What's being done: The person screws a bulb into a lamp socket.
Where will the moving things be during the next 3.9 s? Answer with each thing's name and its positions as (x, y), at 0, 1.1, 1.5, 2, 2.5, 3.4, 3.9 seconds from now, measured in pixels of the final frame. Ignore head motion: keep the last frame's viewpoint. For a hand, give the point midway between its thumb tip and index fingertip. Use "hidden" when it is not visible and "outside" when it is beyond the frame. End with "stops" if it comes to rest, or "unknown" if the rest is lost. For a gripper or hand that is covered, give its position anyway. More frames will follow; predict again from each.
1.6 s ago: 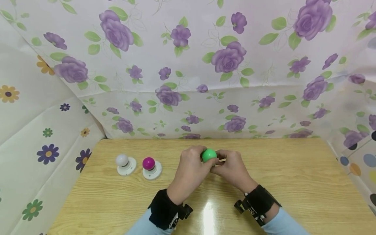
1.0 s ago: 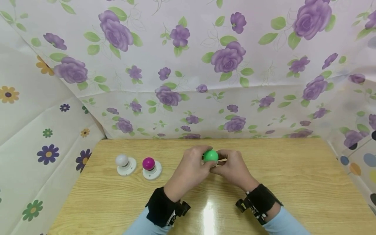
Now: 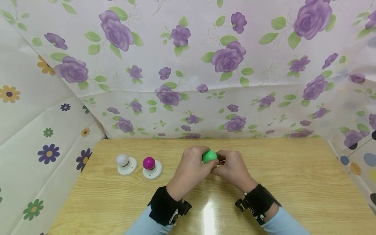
green light bulb: (210, 157) (214, 156) (213, 158) (210, 163) (209, 167) (187, 158) (185, 160)
small lamp socket: (217, 162) (214, 163) (213, 164) (210, 169) (209, 173) (184, 166) (183, 168)
left hand: (212, 158) (200, 147) (204, 157) (206, 166) (205, 173) (185, 165) (184, 169)

